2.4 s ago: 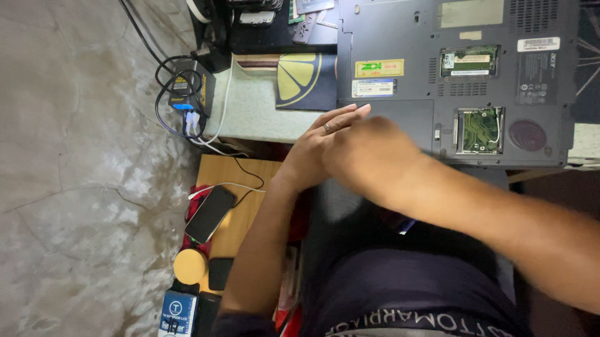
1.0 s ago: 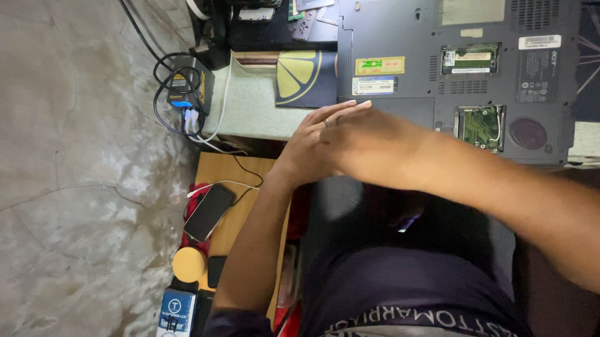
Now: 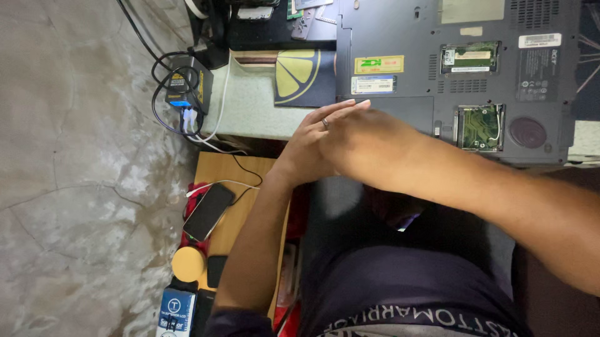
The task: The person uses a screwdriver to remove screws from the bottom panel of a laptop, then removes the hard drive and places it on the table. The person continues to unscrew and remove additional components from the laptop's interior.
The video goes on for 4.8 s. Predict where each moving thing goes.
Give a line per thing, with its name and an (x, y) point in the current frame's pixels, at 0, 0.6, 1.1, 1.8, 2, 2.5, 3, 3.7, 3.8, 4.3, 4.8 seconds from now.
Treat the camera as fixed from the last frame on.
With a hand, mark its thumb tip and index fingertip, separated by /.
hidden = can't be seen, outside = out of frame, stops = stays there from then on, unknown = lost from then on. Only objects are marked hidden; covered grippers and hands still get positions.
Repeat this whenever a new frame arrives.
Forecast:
left hand: (358, 156)/(371, 129) (347, 166)/(365, 127) (354, 165)/(360, 135) (356, 165)/(369, 123) (357, 163)/(368, 128) (350, 148)/(369, 121) (351, 157)/(354, 127) (348, 167)/(350, 135) (347, 166)/(350, 132) (344, 162)/(337, 151) (345, 160)/(332, 155)
right hand: (342, 150)/(341, 148) (349, 152)/(346, 140) (345, 154)/(341, 149) (345, 158)/(326, 148) (343, 154)/(328, 144) (328, 155)/(319, 146) (337, 159)/(333, 157) (341, 159)/(329, 149) (337, 160)/(325, 151) (354, 155)/(339, 148) (383, 116)/(378, 110)

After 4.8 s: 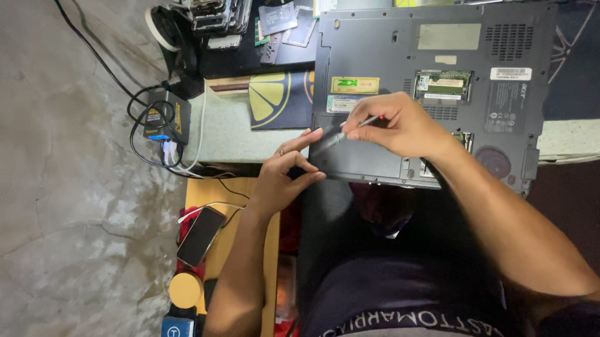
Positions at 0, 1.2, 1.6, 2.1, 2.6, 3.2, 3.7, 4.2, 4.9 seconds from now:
silver precision screwdriver: (349, 131) (450, 65) (495, 61) (538, 143) (511, 155) (478, 170) (489, 184) (575, 164) (566, 131)
left hand: (322, 177)/(309, 173) (290, 43)/(285, 35) (417, 193)/(436, 134) (424, 188)/(439, 129) (418, 177)/(458, 154) (414, 175)/(445, 157) (411, 174)/(458, 153) (416, 169)/(449, 151) (422, 172)/(451, 149)
right hand: (353, 132)/(348, 127) (461, 76)/(459, 65) (501, 71)/(505, 53) (539, 159)/(542, 152) (514, 171)/(517, 155) (483, 184)/(487, 168) (497, 202)/(500, 191) (578, 182)/(586, 167) (566, 146)/(572, 133)

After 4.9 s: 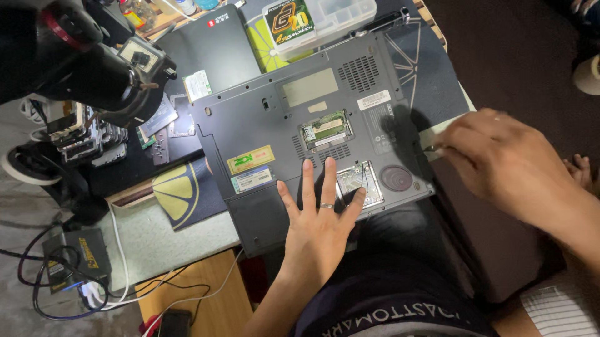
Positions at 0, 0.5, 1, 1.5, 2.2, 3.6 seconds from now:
silver precision screwdriver: (439, 147) (436, 145) (434, 143) (437, 141) (435, 144) (470, 182)
left hand: (347, 219)/(360, 189) (340, 215)/(359, 186) (359, 223)/(360, 187) (371, 223)/(398, 175) (403, 154)/(412, 149) (422, 149)/(409, 142)
right hand: (445, 161)/(444, 147) (439, 157)/(432, 142) (446, 149)/(447, 132) (433, 153)/(440, 136) (439, 155)/(435, 138) (478, 192)/(486, 181)

